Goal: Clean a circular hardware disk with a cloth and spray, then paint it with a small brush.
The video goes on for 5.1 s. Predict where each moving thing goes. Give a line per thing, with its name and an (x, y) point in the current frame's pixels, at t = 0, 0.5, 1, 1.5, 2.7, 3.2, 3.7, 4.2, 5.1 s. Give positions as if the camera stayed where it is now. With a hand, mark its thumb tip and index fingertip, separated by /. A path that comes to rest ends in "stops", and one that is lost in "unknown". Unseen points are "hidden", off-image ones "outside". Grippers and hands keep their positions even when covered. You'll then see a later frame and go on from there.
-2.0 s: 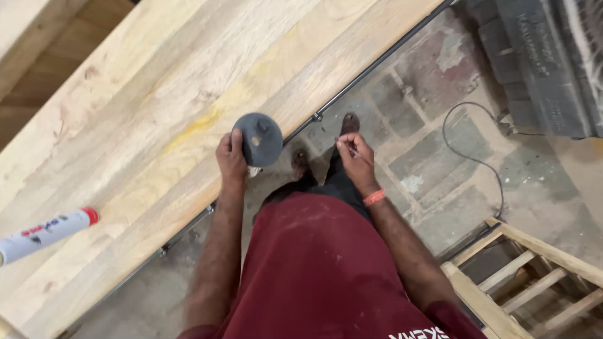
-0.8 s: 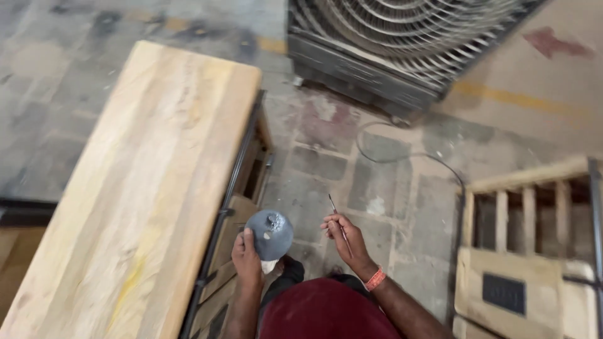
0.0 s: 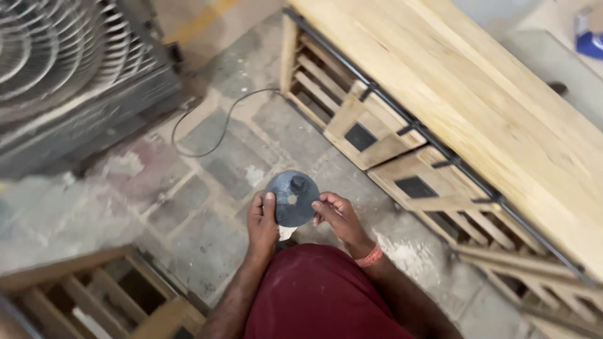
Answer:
dark grey round disk with center hole: (292, 199) (324, 158) (405, 157) (477, 161) (480, 209) (484, 232) (496, 217) (491, 207) (494, 216)
small thin paintbrush: (334, 210) (354, 197) (417, 206) (471, 204) (457, 244) (468, 268) (480, 252) (478, 242) (480, 250)
crumpled white cloth: (285, 231) (277, 170) (308, 123) (355, 95) (355, 97) (359, 91) (362, 92) (350, 104) (401, 133)
left hand: (269, 194)/(279, 197) (271, 147)/(275, 150) (310, 123)/(303, 113) (359, 92)/(348, 85) (359, 95)/(355, 86) (357, 94)/(363, 83) (364, 90)/(366, 83) (352, 99)/(350, 92) (403, 135)/(398, 124)
right hand: (317, 204)/(313, 205) (341, 176)/(337, 176) (415, 180)/(411, 177) (478, 180)/(475, 180) (472, 227)/(472, 225) (477, 253)/(478, 249) (492, 234)/(487, 233) (489, 223)/(483, 223) (490, 233)/(487, 232)

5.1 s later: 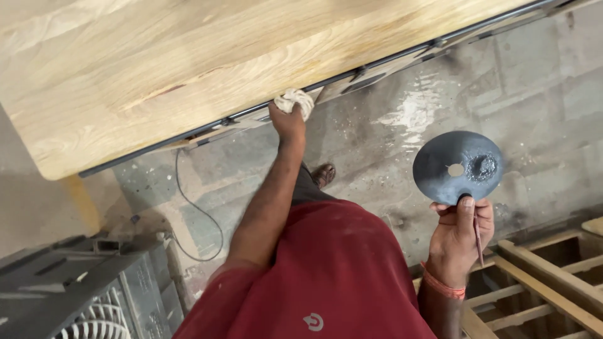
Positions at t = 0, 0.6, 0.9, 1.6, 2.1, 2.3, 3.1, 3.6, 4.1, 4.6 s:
dark grey round disk with center hole: (457, 169) (464, 181) (482, 189) (487, 195) (499, 202) (498, 201) (492, 202) (497, 208) (522, 249) (538, 232)
small thin paintbrush: (478, 237) (478, 248) (491, 257) (494, 255) (503, 272) (504, 270) (498, 273) (501, 279) (511, 316) (521, 299)
crumpled white cloth: (295, 103) (290, 101) (299, 100) (285, 100) (293, 107) (281, 111) (294, 108) (374, 83) (363, 78) (354, 77)
left hand: (299, 103)/(283, 98) (292, 96)/(276, 90) (299, 92)/(289, 85) (284, 95)/(265, 92) (294, 105)/(279, 98) (273, 110)/(265, 107) (293, 106)/(283, 101) (361, 98)/(375, 85) (345, 89)/(360, 80) (346, 92)/(350, 85)
right hand: (470, 200)/(466, 198) (473, 212)/(470, 209) (489, 222)/(485, 217) (492, 229)/(486, 226) (505, 234)/(507, 234) (505, 233)/(506, 232) (498, 235)/(500, 231) (501, 239)/(500, 238) (519, 280)/(520, 280) (532, 263)/(532, 263)

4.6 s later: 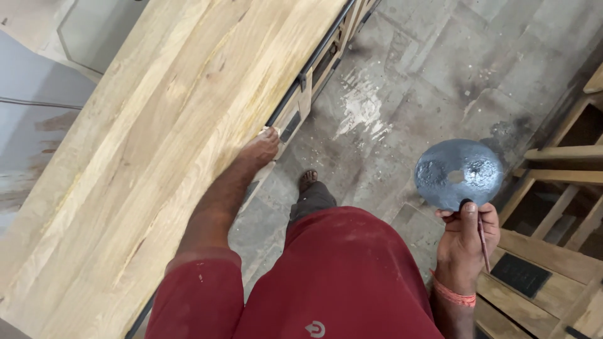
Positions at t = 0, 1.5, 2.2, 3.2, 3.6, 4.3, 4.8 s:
dark grey round disk with center hole: (457, 175) (426, 124) (446, 89) (554, 110) (526, 109) (521, 101) (548, 95)
small thin paintbrush: (483, 242) (448, 188) (486, 147) (584, 171) (558, 170) (556, 158) (585, 153)
crumpled white cloth: (268, 135) (275, 139) (281, 150) (310, 82) (306, 97) (320, 84) (305, 147)
left hand: (270, 150)/(270, 142) (287, 156)/(287, 155) (294, 155)/(296, 150) (327, 98)/(332, 94) (305, 109)/(307, 105) (318, 93)/(327, 92) (305, 141)/(310, 136)
right hand: (471, 204)/(471, 204) (439, 150)/(439, 150) (465, 112)/(467, 111) (569, 137)/(568, 137) (541, 134)/(544, 132) (538, 125)/(542, 125) (568, 121)/(569, 121)

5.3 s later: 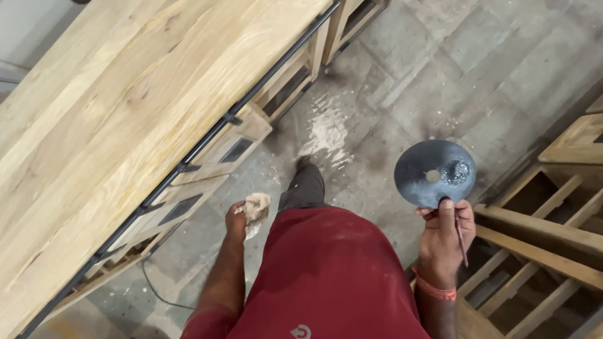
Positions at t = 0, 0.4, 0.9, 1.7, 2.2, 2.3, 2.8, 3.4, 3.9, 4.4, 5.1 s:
dark grey round disk with center hole: (434, 175) (509, 121) outside outside outside outside outside outside outside outside outside
small thin paintbrush: (461, 239) (530, 183) outside outside outside outside outside outside outside outside outside
crumpled white cloth: (255, 210) (289, 158) (380, 44) outside outside outside outside outside outside outside outside
left hand: (245, 211)/(246, 199) (277, 158)/(282, 152) (364, 47)/(367, 44) outside outside outside outside outside outside outside outside
right hand: (451, 202)/(450, 201) (521, 147)/(522, 146) outside outside outside outside outside outside outside outside outside

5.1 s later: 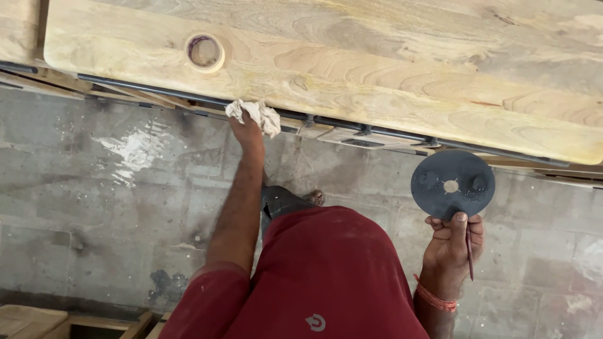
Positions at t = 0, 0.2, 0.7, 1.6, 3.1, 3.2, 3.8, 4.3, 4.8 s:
dark grey round disk with center hole: (452, 186) (457, 192) (465, 203) (464, 203) (510, 272) (521, 277) outside outside outside
small thin paintbrush: (469, 251) (473, 259) (478, 271) (478, 272) (503, 337) outside outside outside outside
crumpled white cloth: (256, 116) (288, 129) (308, 123) (308, 125) (354, 137) (356, 137) (363, 137) (402, 152) (426, 150)
left hand: (246, 111)/(241, 107) (277, 122)/(269, 129) (306, 116)/(302, 113) (307, 124)/(299, 113) (361, 138)/(350, 131) (363, 137)/(351, 132) (370, 136)/(361, 127) (412, 152)/(391, 156) (436, 147)/(427, 144)
right hand: (463, 215)/(462, 210) (468, 221)/(466, 219) (474, 231)/(472, 230) (474, 234)/(471, 231) (511, 303)/(508, 302) (523, 305)/(518, 304) outside outside outside

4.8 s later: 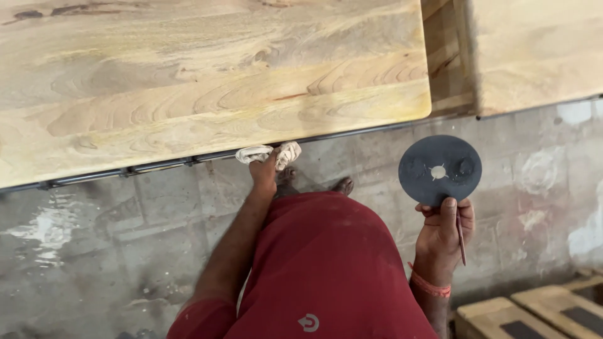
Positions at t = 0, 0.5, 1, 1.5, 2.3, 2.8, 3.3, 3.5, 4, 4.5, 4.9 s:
dark grey round disk with center hole: (439, 171) (486, 182) (476, 173) (461, 170) (435, 170) (498, 182) (597, 244) outside outside outside outside
small thin paintbrush: (461, 237) (505, 249) (497, 236) (478, 236) (452, 232) (515, 244) (598, 305) outside outside outside outside
crumpled white cloth: (270, 154) (265, 157) (267, 157) (268, 159) (269, 159) (268, 157) (289, 149) (268, 145) (426, 75) (601, 100) (584, 114)
left hand: (278, 149)/(272, 147) (270, 150)/(258, 146) (271, 151)/(253, 148) (267, 154)/(259, 151) (267, 150)/(257, 141) (267, 150)/(249, 147) (286, 148)/(279, 145) (251, 133)/(229, 138) (425, 71)/(420, 67) (601, 97)/(595, 92) (591, 125)/(576, 112)
right hand: (453, 200)/(450, 197) (497, 209)/(494, 208) (490, 199)/(486, 198) (473, 198)/(470, 196) (447, 196)/(444, 194) (510, 209)/(508, 207) (601, 272)/(598, 270) outside outside outside outside

